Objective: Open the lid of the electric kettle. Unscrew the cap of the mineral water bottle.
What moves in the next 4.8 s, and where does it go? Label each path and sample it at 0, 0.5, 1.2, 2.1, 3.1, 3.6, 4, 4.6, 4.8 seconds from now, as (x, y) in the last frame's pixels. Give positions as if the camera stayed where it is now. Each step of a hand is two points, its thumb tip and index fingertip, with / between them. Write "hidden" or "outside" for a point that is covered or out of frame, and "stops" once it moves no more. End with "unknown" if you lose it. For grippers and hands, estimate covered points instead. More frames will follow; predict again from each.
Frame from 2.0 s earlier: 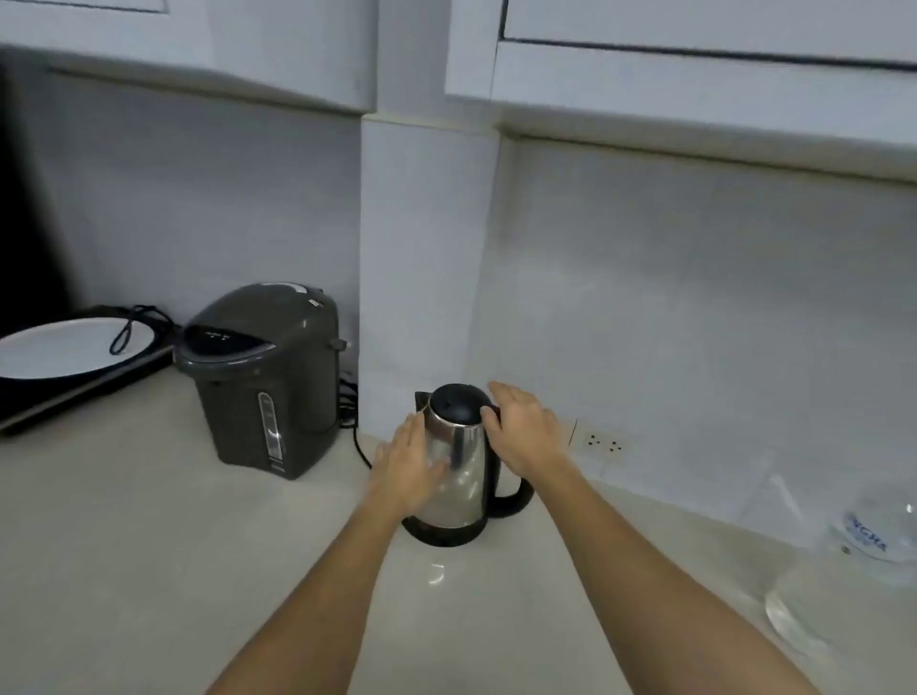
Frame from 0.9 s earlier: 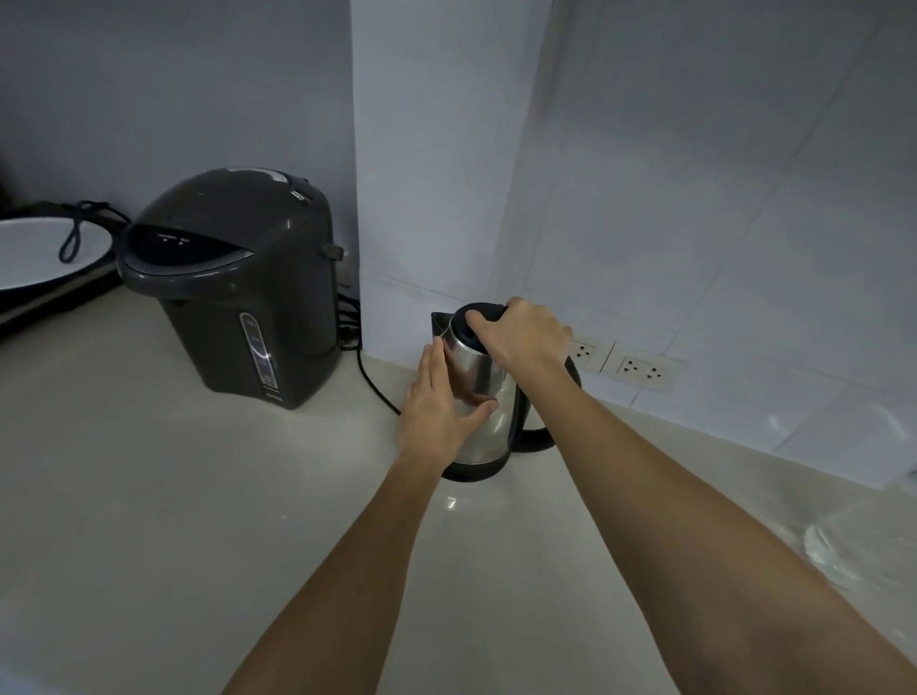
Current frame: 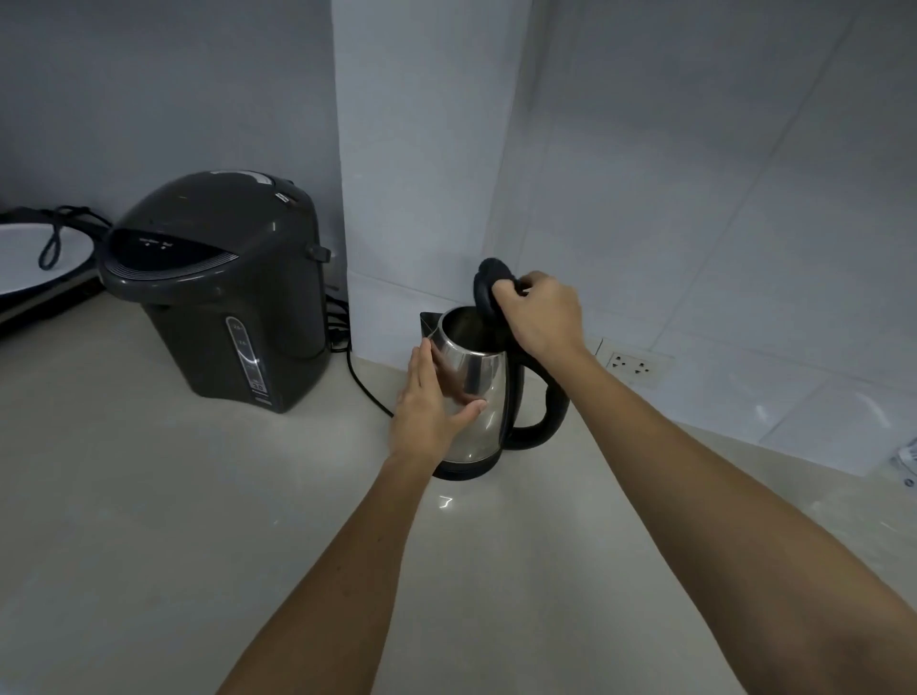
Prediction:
stainless steel electric kettle: (474, 394) (474, 396) (473, 398) (666, 457) (736, 565) (735, 566) (734, 569) (720, 557) (720, 557)
left hand: (486, 404)/(426, 336) (485, 401)/(420, 334) (488, 401)/(423, 335) (692, 473)/(628, 385) (756, 598)/(700, 506) (747, 603)/(695, 506) (734, 597)/(697, 506) outside outside
right hand: (505, 284)/(509, 307) (588, 333)/(559, 327) (542, 387)/(550, 363) (781, 465)/(796, 434) (863, 589)/(867, 555) (861, 590)/(877, 552) (890, 630)/(887, 575) outside outside

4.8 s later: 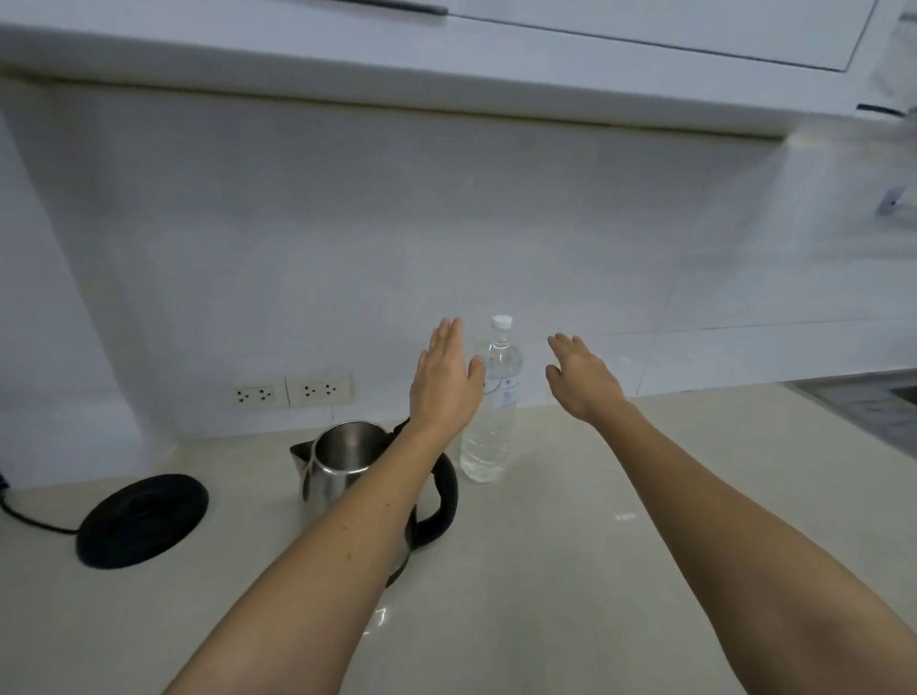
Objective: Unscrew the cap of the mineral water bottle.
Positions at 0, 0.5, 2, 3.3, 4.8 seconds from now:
clear plastic water bottle: (493, 403) (493, 403) (540, 420) (479, 548) (471, 543)
white bottle cap: (502, 322) (502, 322) (550, 334) (494, 446) (503, 452)
left hand: (470, 353)/(450, 314) (515, 373)/(480, 336) (558, 433)/(508, 398) (512, 587)/(436, 507) (521, 583)/(446, 523)
right hand: (556, 365)/(554, 338) (565, 343)/(557, 317) (538, 338)/(549, 336) (469, 456)/(485, 444) (525, 441)/(498, 475)

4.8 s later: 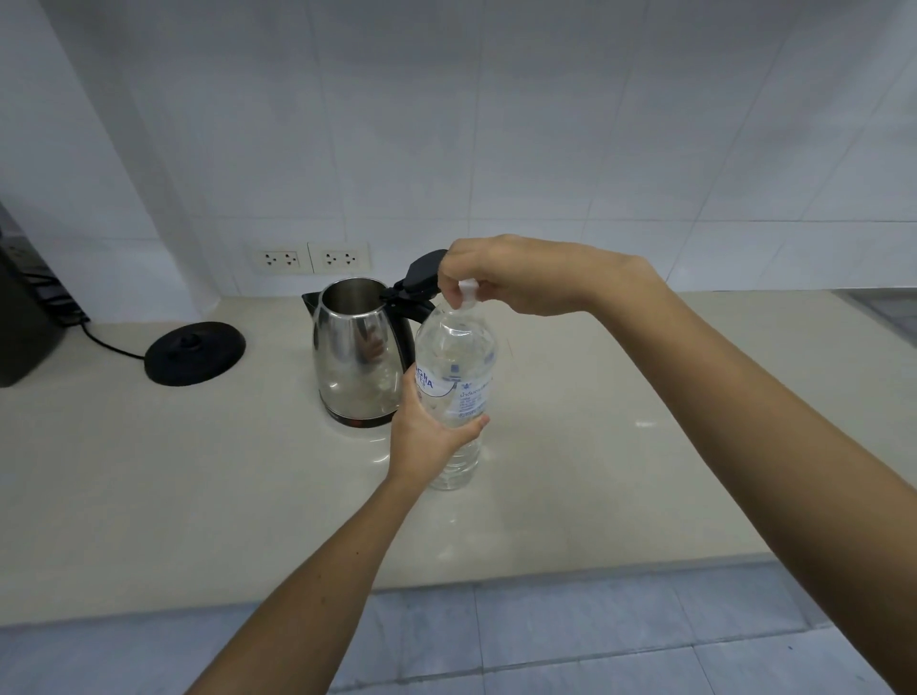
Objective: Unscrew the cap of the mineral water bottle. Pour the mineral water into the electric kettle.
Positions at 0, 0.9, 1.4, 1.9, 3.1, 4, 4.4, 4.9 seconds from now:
clear plastic water bottle: (454, 388) (451, 388) (450, 386) (383, 383) (226, 318) (205, 303) stops
white bottle cap: (466, 288) (536, 448) (527, 461) stops
left hand: (488, 418)/(429, 366) (487, 425)/(432, 376) (488, 420)/(436, 375) (413, 414)/(365, 375) (240, 355)/(195, 304) (205, 340)/(174, 283) (201, 338)/(170, 281) (189, 338)/(163, 281)
right hand: (492, 284)/(458, 307) (533, 453)/(538, 446) (525, 467)/(528, 453) (486, 382)/(491, 371) (422, 304)/(434, 247) stops

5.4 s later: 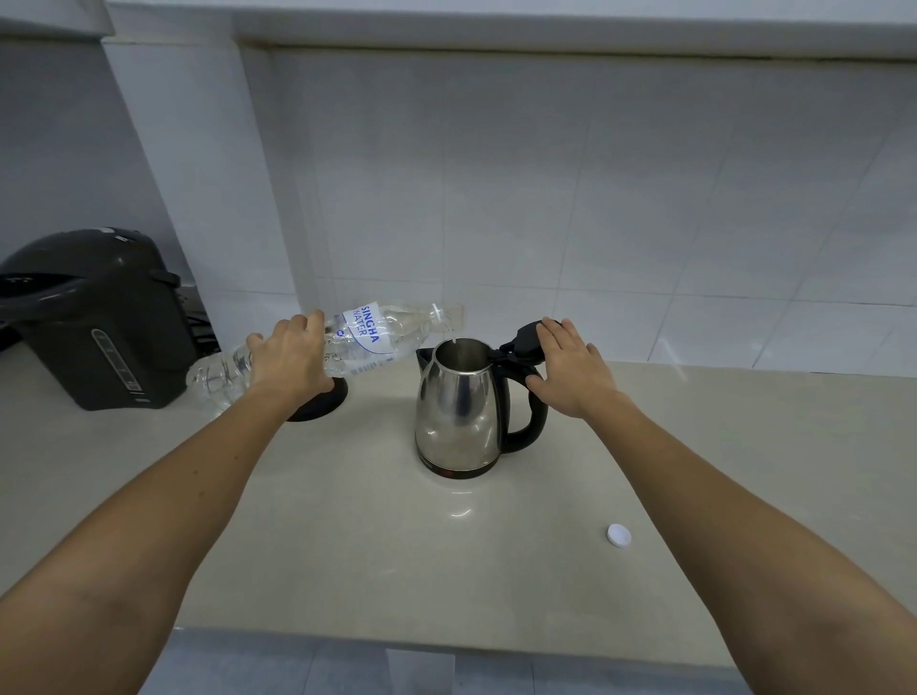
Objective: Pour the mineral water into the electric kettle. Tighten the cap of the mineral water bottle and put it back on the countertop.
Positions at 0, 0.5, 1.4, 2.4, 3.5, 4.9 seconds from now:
clear plastic water bottle: (334, 350) (332, 347) (331, 344) (333, 355) (487, 436) (529, 453)
white bottle cap: (618, 535) (618, 535) (618, 535) (618, 535) hidden (603, 349)
left hand: (326, 381)/(312, 331) (320, 379)/(310, 330) (319, 378)/(308, 325) (325, 385)/(315, 336) (507, 473)/(466, 424) (564, 501)/(515, 443)
right hand: (533, 373)/(543, 322) (532, 373)/(542, 322) (533, 373)/(543, 321) (532, 374)/(543, 322) (598, 496)/(605, 441) (595, 355)/(610, 345)

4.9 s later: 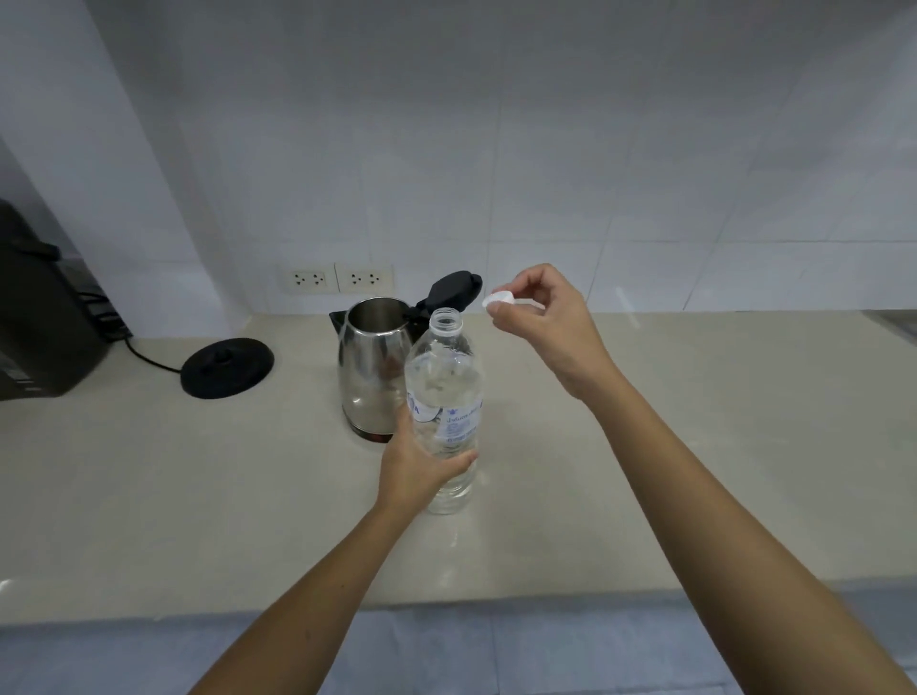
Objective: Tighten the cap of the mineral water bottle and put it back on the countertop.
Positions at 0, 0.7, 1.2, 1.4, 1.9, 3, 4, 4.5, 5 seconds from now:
clear plastic water bottle: (444, 411) (446, 410) (447, 411) (448, 412) (446, 411) (519, 395) (626, 284) (622, 281) (615, 288)
white bottle cap: (497, 299) (439, 316) (436, 315) (435, 321) (429, 315) (537, 289) (648, 206) stops
left hand: (479, 456)/(432, 403) (478, 456)/(425, 400) (477, 457)/(421, 398) (478, 458)/(419, 398) (475, 458)/(419, 397) (509, 468)/(502, 406) (613, 311)/(595, 297) (607, 307)/(594, 301) (584, 302)/(569, 277)
right hand: (490, 305)/(508, 294) (451, 321)/(423, 308) (454, 319)/(427, 314) (449, 330)/(436, 321) (420, 323)/(438, 303) (524, 295)/(530, 284) (637, 216)/(634, 210) (636, 218)/(628, 205) (628, 228)/(634, 197)

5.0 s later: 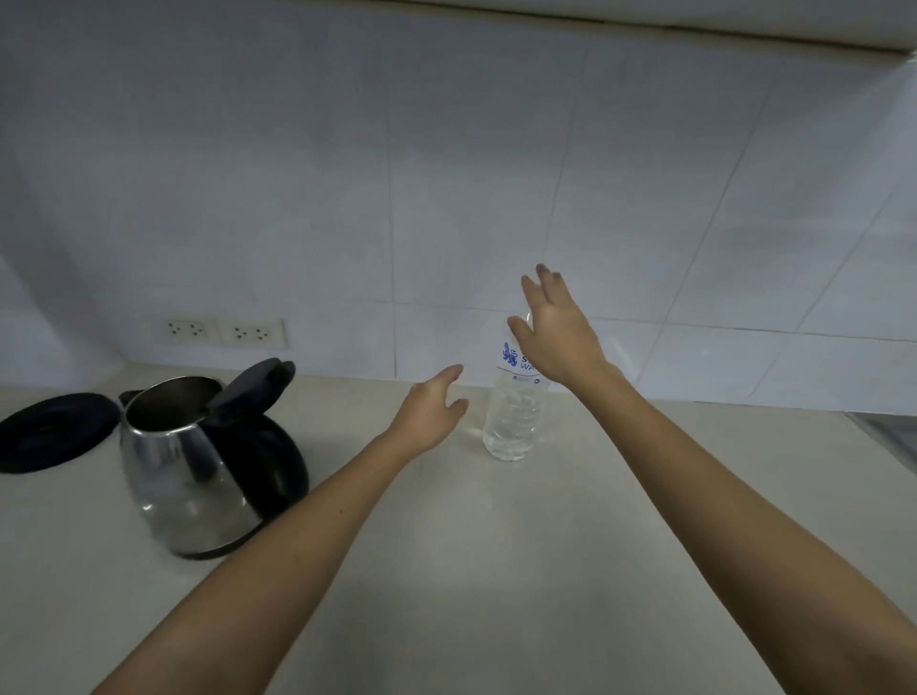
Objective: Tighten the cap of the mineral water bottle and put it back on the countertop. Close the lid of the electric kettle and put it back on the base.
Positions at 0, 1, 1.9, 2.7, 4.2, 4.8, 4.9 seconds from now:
stainless steel electric kettle: (198, 467) (198, 467) (208, 466) (214, 471) (217, 470) (224, 465) (226, 466)
left hand: (464, 398)/(456, 362) (111, 434)/(113, 383) (149, 471)/(126, 408) (142, 482)/(104, 409) (140, 485)/(105, 412) (144, 490)/(104, 414) (145, 491)/(106, 413)
right hand: (514, 314)/(529, 275) (233, 404)/(275, 358) (214, 400)/(292, 359) (118, 411)/(146, 364) (164, 386)/(187, 394) (233, 451)/(281, 407) (247, 458)/(290, 420)

